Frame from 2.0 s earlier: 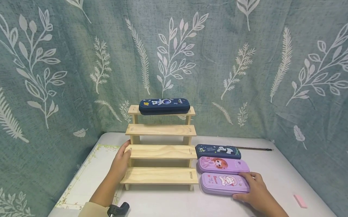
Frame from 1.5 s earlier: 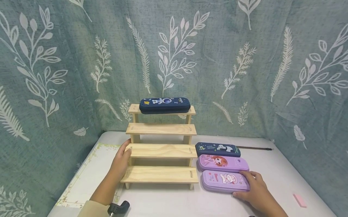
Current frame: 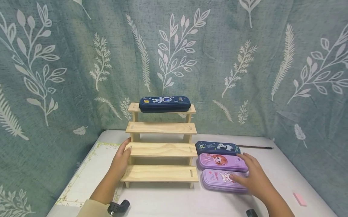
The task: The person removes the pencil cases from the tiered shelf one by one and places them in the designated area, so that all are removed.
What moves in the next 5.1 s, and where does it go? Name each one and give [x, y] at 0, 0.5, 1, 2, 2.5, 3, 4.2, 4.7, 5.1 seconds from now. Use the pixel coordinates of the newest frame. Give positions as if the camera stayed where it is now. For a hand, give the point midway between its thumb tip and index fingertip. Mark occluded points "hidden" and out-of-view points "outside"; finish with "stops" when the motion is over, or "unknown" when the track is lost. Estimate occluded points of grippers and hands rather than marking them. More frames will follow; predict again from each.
navy astronaut pencil case: [165, 104] [165, 104] [165, 104] [165, 104] [163, 105] [162, 104] [165, 106] [167, 110] [172, 118]
right hand: [234, 162] [222, 146] [210, 127] [189, 104] [181, 101] [177, 101] [180, 105] [183, 108] [188, 116]

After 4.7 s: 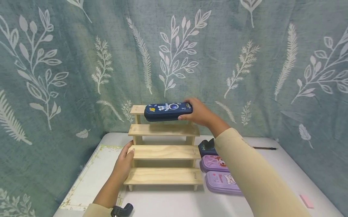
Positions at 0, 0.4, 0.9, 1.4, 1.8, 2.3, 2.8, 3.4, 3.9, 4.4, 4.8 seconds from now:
navy astronaut pencil case: [169, 112] [174, 120] [184, 137] [194, 152] [203, 164] [220, 176] [231, 184] [238, 193] [238, 197] [238, 199] [239, 200]
right hand: [185, 109] [190, 117] [200, 134] [210, 149] [218, 159] [234, 173] [244, 183] [251, 192] [253, 194] [253, 196] [253, 199]

